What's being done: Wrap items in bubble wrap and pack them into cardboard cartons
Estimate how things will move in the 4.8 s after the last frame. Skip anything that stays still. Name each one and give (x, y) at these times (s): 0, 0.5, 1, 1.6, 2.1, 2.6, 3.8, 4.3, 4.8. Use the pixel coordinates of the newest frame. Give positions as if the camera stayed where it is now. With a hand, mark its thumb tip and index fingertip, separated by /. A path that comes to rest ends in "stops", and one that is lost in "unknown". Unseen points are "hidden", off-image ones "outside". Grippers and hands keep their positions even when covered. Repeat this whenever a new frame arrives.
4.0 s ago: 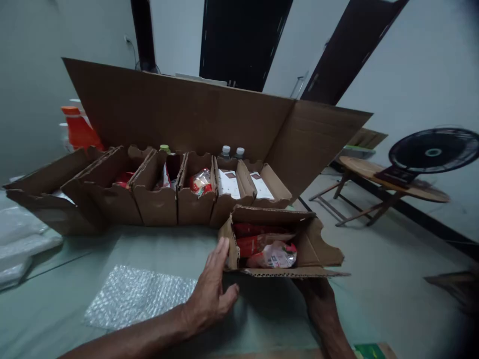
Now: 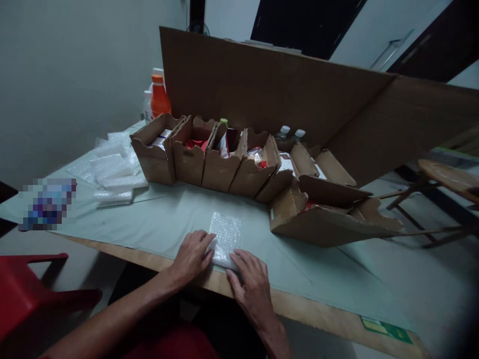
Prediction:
cardboard carton with red snack packets: (326, 214) (326, 214) (326, 214) (326, 214) (326, 214) (345, 225) (331, 219) (250, 220) (315, 189)
bubble wrap strip: (224, 240) (217, 244) (220, 241) (231, 274) (324, 276) (392, 203) hidden hidden hidden
left hand: (209, 250)/(216, 238) (206, 256)/(212, 246) (200, 248)/(197, 232) (229, 282)/(230, 269) (283, 253)/(290, 227) (314, 231)/(327, 235) (296, 239)/(287, 207) (212, 255)/(205, 220) (234, 219)/(225, 173)
right hand: (231, 266)/(228, 255) (229, 257)/(225, 250) (227, 251)/(223, 246) (236, 275)/(235, 273) (330, 281)/(326, 277) (404, 214)/(403, 213) (355, 238)/(356, 233) (289, 246)/(288, 236) unknown

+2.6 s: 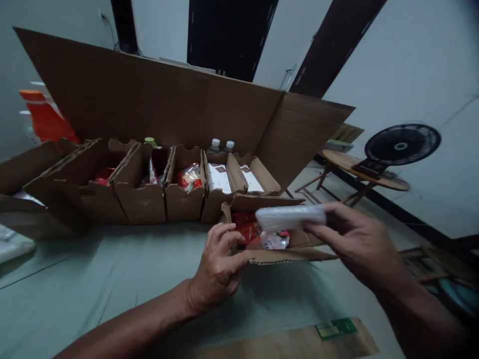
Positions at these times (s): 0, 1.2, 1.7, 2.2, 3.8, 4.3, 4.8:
cardboard carton with red snack packets: (271, 235) (267, 225) (171, 265) (186, 235) (301, 272) hidden hidden
left hand: (242, 256)/(254, 258) (236, 262)/(224, 225) (110, 349)/(98, 290) (94, 308)/(72, 232) (223, 318)/(234, 291) (214, 305)/(227, 289) (216, 305)/(229, 289)
right hand: (306, 221)/(306, 217) (285, 243)/(288, 234) (212, 292)/(218, 271) unknown

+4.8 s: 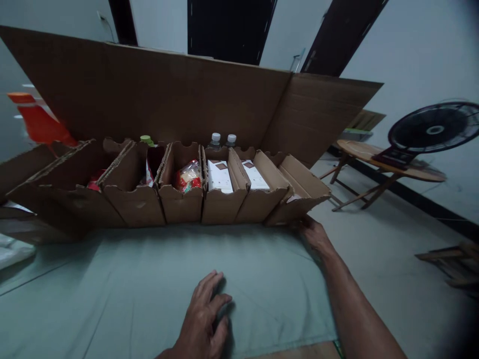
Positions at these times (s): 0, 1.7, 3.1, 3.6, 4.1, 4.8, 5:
cardboard carton with white box: (260, 187) outside (265, 246) (257, 240) stops
bubble wrap sheet: (15, 254) (15, 254) (15, 254) (15, 254) (15, 254) (68, 236) (91, 280)
left hand: (218, 318)/(232, 300) (229, 341)/(230, 287) (215, 287)/(214, 242) (198, 291)/(207, 256) (22, 321)/(40, 296) outside/(10, 287) outside/(30, 285)

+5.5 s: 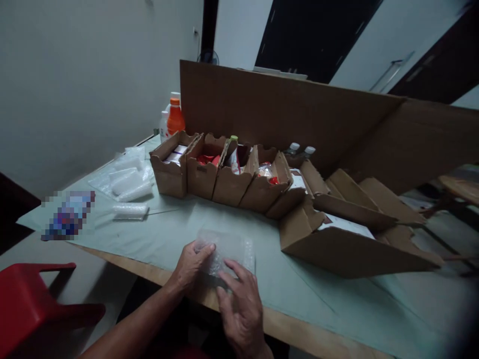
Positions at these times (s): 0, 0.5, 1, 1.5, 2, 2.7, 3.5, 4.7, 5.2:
bubble wrap sheet: (225, 258) (227, 261) (240, 267) (240, 267) (239, 256) (235, 261) (235, 262) (457, 241) (406, 244)
left hand: (215, 244)/(213, 248) (202, 249)/(202, 249) (221, 225)/(224, 225) (210, 292)/(236, 277) (222, 271)/(227, 253) (217, 270)/(225, 260) (214, 266)/(211, 250) (263, 263)/(261, 250) (260, 269)/(267, 264)
right hand: (225, 282)/(221, 266) (256, 262)/(260, 250) (253, 287)/(260, 261) (254, 296)/(249, 288) (254, 303)/(249, 285) (246, 284)/(242, 270) (241, 278)/(234, 273) (470, 253)/(478, 255) (416, 251)/(414, 252)

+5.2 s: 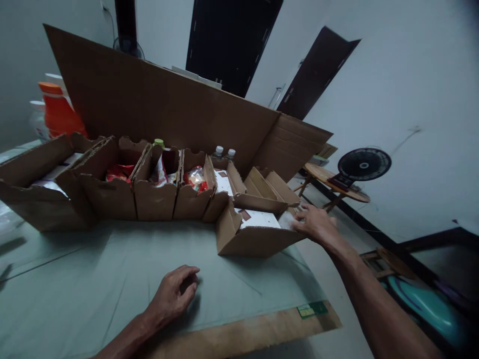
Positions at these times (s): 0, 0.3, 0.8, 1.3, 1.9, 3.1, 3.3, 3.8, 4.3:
cardboard carton with white box: (258, 229) (258, 229) (258, 229) (263, 241) (257, 213) (218, 279) (221, 274) (276, 252) (272, 233)
left hand: (193, 284)/(201, 273) (193, 283)/(201, 274) (199, 278)/(205, 262) unknown
right hand: (295, 222)/(294, 224) (291, 215)/(293, 221) (320, 235)/(314, 232) (285, 258)/(284, 253) (281, 253)/(283, 240) (246, 325)/(261, 284) (247, 327)/(248, 277) (270, 286)/(287, 270) (255, 267)/(290, 260)

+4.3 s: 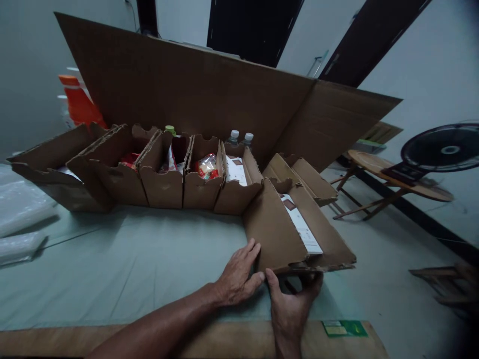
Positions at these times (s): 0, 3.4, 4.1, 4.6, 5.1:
small folded bubble wrap piece: (21, 247) (4, 242) (38, 235) (6, 253) (15, 249)
folded bubble wrap piece: (28, 219) (28, 219) (28, 219) (28, 219) (44, 203)
left hand: (263, 276)/(260, 246) outside outside outside outside
right hand: (269, 268)/(316, 266) (120, 279)/(117, 272) (17, 228)/(33, 228) (7, 216)/(23, 211) (42, 235)/(19, 229)

